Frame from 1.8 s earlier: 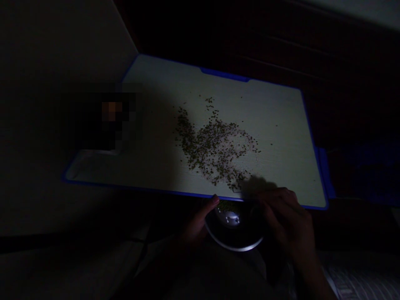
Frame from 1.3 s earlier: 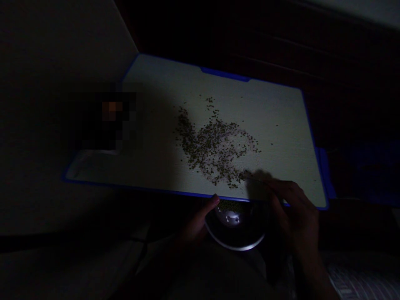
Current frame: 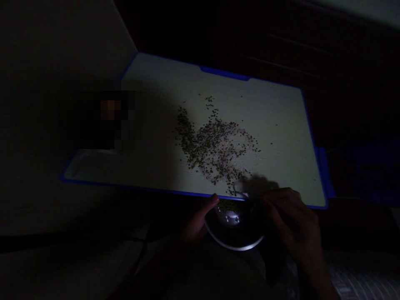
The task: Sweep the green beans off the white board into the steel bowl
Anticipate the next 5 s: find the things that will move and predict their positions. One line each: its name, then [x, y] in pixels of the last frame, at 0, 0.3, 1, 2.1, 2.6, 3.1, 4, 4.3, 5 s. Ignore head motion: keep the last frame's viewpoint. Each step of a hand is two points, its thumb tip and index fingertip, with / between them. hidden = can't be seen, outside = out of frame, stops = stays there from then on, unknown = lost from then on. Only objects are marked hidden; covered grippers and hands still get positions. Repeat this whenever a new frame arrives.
small metal spoon: [246, 197] [247, 191] [250, 194] [249, 198] [250, 182] [250, 189] [245, 197] [245, 198] [259, 175]
left hand: [217, 194]/[218, 181] [215, 193]/[220, 185] [219, 194]/[221, 186] [220, 202]/[220, 192] unknown
right hand: [266, 205]/[258, 201] [264, 204]/[256, 199] [265, 202]/[257, 199] [264, 208]/[256, 204] [268, 198]/[260, 193] [260, 198]/[253, 194] [262, 209]/[254, 203] [265, 210]/[256, 205] [276, 190]/[270, 185]

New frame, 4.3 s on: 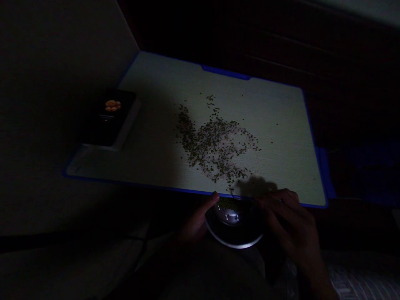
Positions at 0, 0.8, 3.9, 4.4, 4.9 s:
steel bowl: [234, 222] hidden [231, 213] [229, 214] [233, 217]
small metal spoon: [245, 197] [259, 174] [216, 152] [231, 164] [239, 174]
pile of small green beans: [214, 144] [214, 144] [207, 139] [210, 142] [213, 143]
right hand: [264, 208]/[256, 203] [276, 188]/[270, 184] [234, 156]/[221, 154] [250, 169]/[238, 166] [259, 181]/[249, 180]

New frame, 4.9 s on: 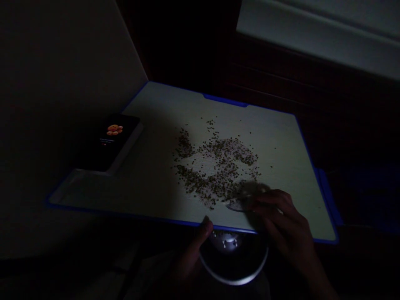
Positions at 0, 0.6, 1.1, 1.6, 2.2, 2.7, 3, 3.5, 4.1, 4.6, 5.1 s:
steel bowl: [234, 254] [236, 254] [238, 257] [237, 258] [228, 259] [225, 260] [225, 260] [226, 261] [229, 261] [230, 262] hidden
small metal spoon: [240, 203] [230, 196] [241, 216] [268, 206] [233, 225] [229, 222] [227, 224] [247, 237] [245, 226] [246, 226] [261, 202]
left hand: [209, 218]/[212, 207] [211, 219]/[219, 217] [215, 220]/[223, 221] [211, 221]/[220, 218] [207, 223]/[211, 217] [204, 223]/[209, 211] [204, 224]/[210, 214] [203, 225]/[210, 215] [206, 224]/[212, 214] [207, 226]/[213, 216] unknown
right hand: [262, 212]/[251, 211] [252, 208]/[238, 203] [261, 228]/[249, 223] [287, 224]/[285, 217] [253, 240]/[244, 235] [243, 229]/[231, 224] [243, 235]/[231, 228] [263, 244]/[255, 240] [265, 242]/[258, 236] [271, 244]/[263, 239] [280, 219]/[272, 212]

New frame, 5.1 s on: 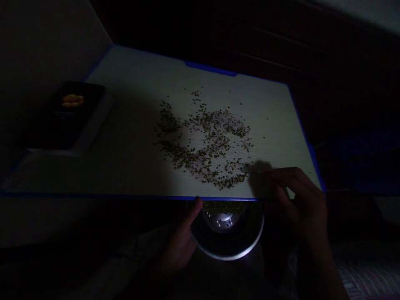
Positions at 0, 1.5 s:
small metal spoon: [253, 171] [240, 196]
right hand: [273, 184]/[264, 180] [263, 205]/[252, 202]

